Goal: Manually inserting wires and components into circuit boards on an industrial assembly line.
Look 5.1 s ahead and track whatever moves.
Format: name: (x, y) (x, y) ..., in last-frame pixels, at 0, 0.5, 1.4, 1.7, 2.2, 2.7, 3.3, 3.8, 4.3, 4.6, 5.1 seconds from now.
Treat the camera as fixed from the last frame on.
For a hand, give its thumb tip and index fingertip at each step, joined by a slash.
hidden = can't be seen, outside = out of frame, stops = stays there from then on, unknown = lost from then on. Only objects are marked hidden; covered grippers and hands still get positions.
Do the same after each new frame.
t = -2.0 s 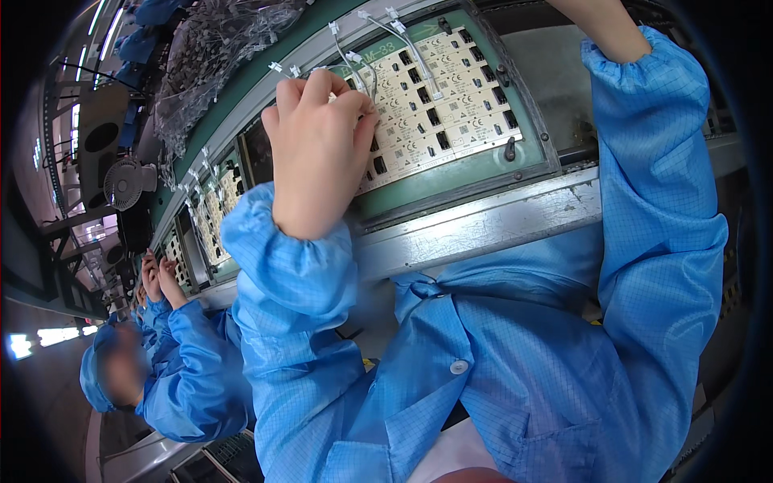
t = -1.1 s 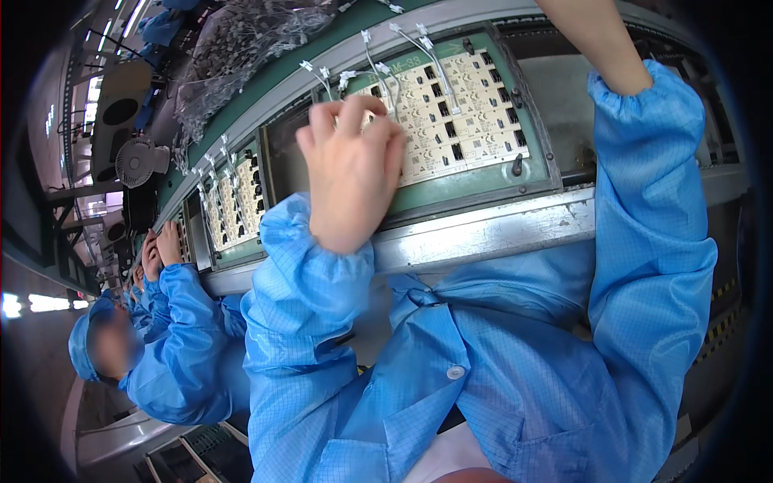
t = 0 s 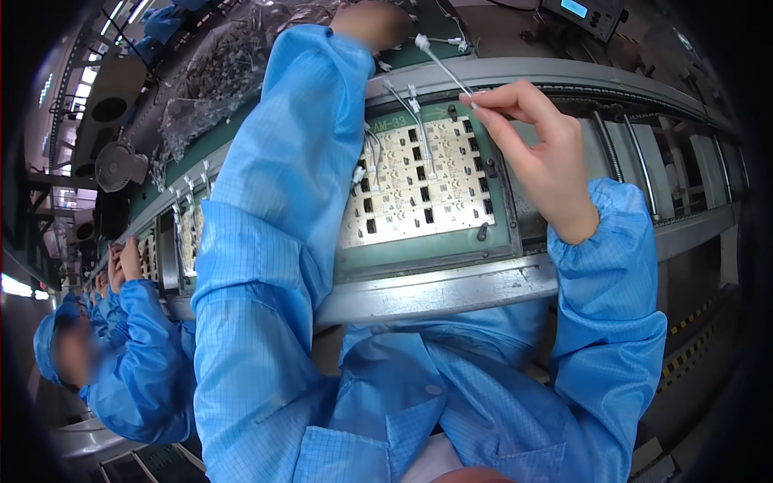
grey wire with white connectors: (446, 68) (417, 156) (408, 157) (432, 161) stops
grey wire with white connectors: hidden hidden (291, 125) (297, 136) (378, 162) (357, 161) (368, 189) (360, 196) (373, 184) (381, 176) (393, 165)
grey wire with white connectors: hidden hidden hidden hidden hidden hidden hidden (472, 97) (450, 172) (473, 159) (424, 118)
left hand: (391, 35)/(399, 27) (363, 6)/(374, 2) (305, 120)/(321, 105) (318, 145)/(319, 117) (371, 219)/(378, 208) (372, 211)/(373, 206) (371, 208)/(370, 202) (381, 240)/(378, 220) (437, 36)/(421, 27) (446, 39)/(421, 30) (312, 63)/(335, 43)
right hand: (482, 113)/(476, 104) (450, 186)/(452, 179) (475, 198)/(455, 187) (475, 18)/(475, 13) outside (479, 16)/(481, 11) (530, 46)/(521, 35) (525, 69)/(510, 58) (494, 150)/(481, 144) (510, 144)/(498, 139) (483, 146)/(477, 133)

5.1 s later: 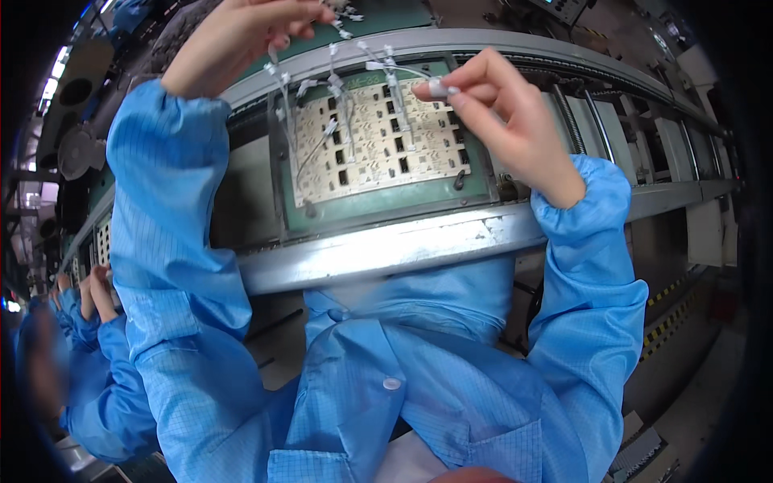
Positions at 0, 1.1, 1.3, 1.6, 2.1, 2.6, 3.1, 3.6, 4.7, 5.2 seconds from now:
grey wire with white connectors: (405, 71) (428, 126) (428, 129) stops
grey wire with white connectors: (278, 66) (346, 99) (366, 121) (387, 121) (379, 105) (324, 121) (364, 139) (363, 142) (367, 131) (355, 131)
left hand: (305, 11)/outside (351, 111)/(373, 77) (373, 144)/(391, 114) (368, 141)/(398, 105) (351, 121)/(357, 95) (344, 143)/(359, 123) (370, 171)/(371, 165) (372, 175)/(368, 166) stops
right hand: (460, 100)/(454, 88) (464, 167)/(456, 159) (471, 168)/(458, 155) (415, 110)/(395, 77) (419, 102)/(401, 92) (447, 57)/(429, 36) (446, 55)/(437, 49) (450, 52)/(439, 49) (463, 49)/(453, 45) (458, 53)/(451, 48)

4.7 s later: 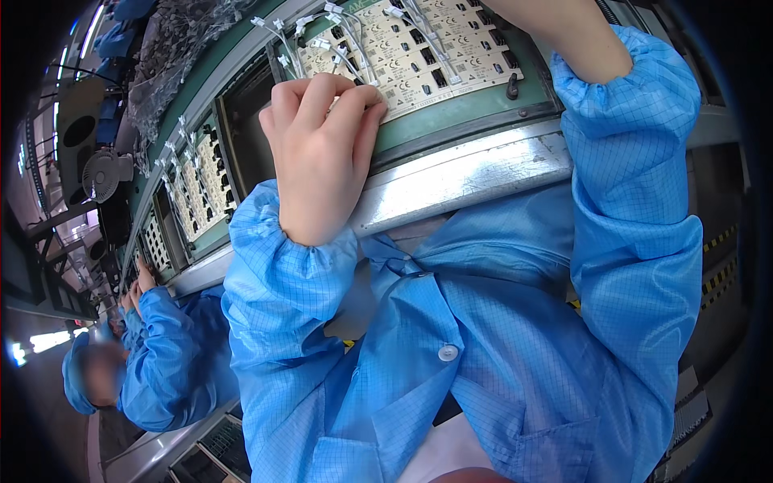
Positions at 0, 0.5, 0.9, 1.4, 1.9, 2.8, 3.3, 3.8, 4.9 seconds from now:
grey wire with white connectors: (350, 65) (334, 69) (343, 69) (352, 73) stops
left hand: (374, 111)/(370, 101) (371, 116)/(371, 101) (364, 115)/(362, 104) (360, 108)/(360, 96) (381, 124)/(375, 115) (406, 37)/(377, 29) outside outside outside/(312, 3)

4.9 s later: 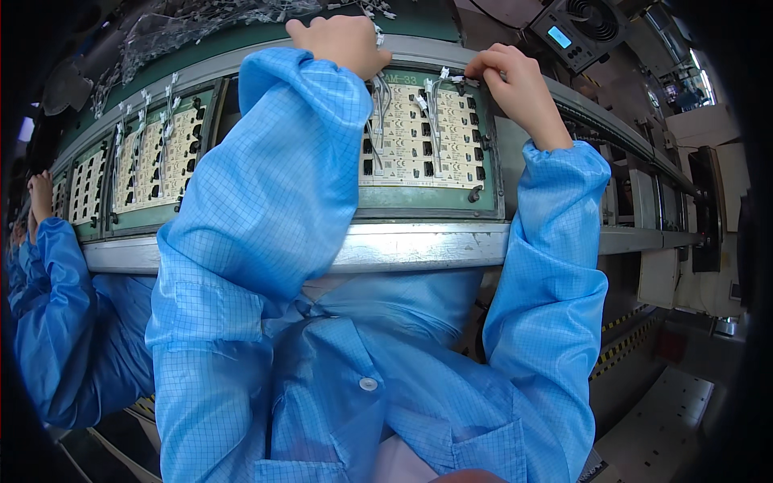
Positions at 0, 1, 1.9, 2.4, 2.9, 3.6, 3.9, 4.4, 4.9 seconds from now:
left hand: (373, 51)/(351, 46) (371, 49)/(367, 50) (408, 69)/(418, 66) (404, 62)/(414, 55) (329, 62)/(319, 52) (337, 64)/(349, 62) (338, 69)/(354, 64) (344, 90)/(338, 81) (332, 85)/(322, 81)
right hand: (489, 72)/(475, 70) (470, 63)/(456, 59) (465, 70)/(455, 61) (432, 72)/(427, 61) (444, 62)/(447, 45) (365, 70)/(346, 56) (367, 64)/(364, 57) (370, 62)/(366, 61) (357, 65)/(360, 63)

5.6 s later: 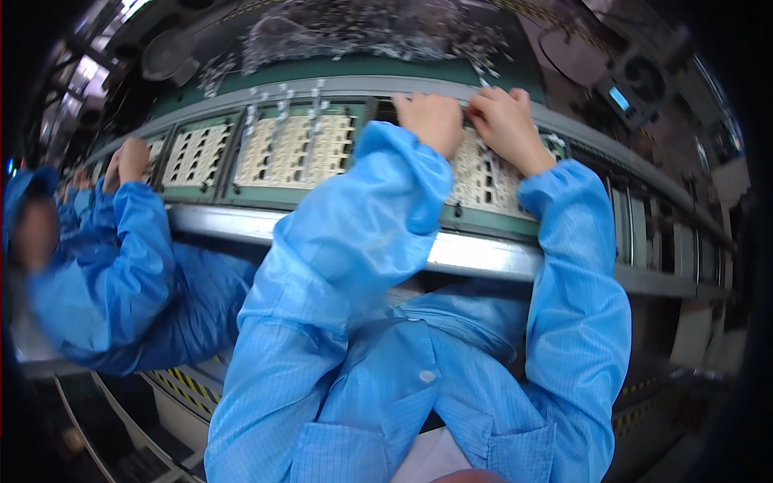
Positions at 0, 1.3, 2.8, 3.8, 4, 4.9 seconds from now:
green carrier tray with cream circuit board panel: (495, 176) (581, 184) (717, 241) stops
green carrier tray with cream circuit board panel: (291, 150) (291, 150) (291, 150) (442, 163) (463, 167) (463, 170)
left hand: (443, 120)/(438, 116) (320, 219)/(320, 206) (336, 235)/(326, 217) (518, 250)/(530, 235) (460, 244)/(462, 221) (477, 133)/(471, 119)
right hand: (473, 115)/(472, 115) (498, 215)/(491, 213) (606, 197)/(603, 191) (531, 232)/(526, 230) (548, 236)/(548, 233) (504, 118)/(481, 109)

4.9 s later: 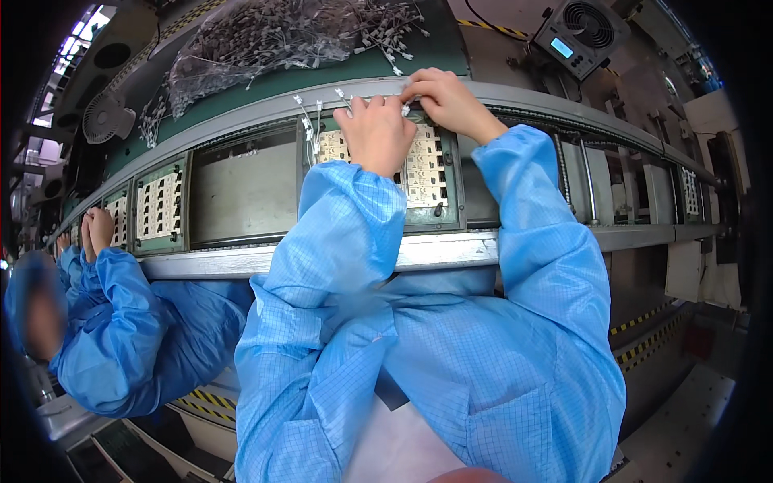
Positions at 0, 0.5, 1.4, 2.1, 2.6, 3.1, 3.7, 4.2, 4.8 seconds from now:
left hand: (399, 122)/(392, 108) (408, 120)/(403, 109) (403, 122)/(408, 111) (365, 101)/(344, 95) (383, 116)/(383, 107) (379, 115)/(387, 113) (385, 123)/(393, 119) (328, 104)/(305, 102) (324, 112)/(315, 106)
right hand: (427, 99)/(401, 95) (432, 95)/(418, 92) (448, 103)/(434, 104) (448, 105)/(437, 107) (434, 102)/(423, 99) (426, 115)/(423, 107) (429, 113)/(424, 104) (413, 103)/(403, 102) (367, 108)/(358, 109)

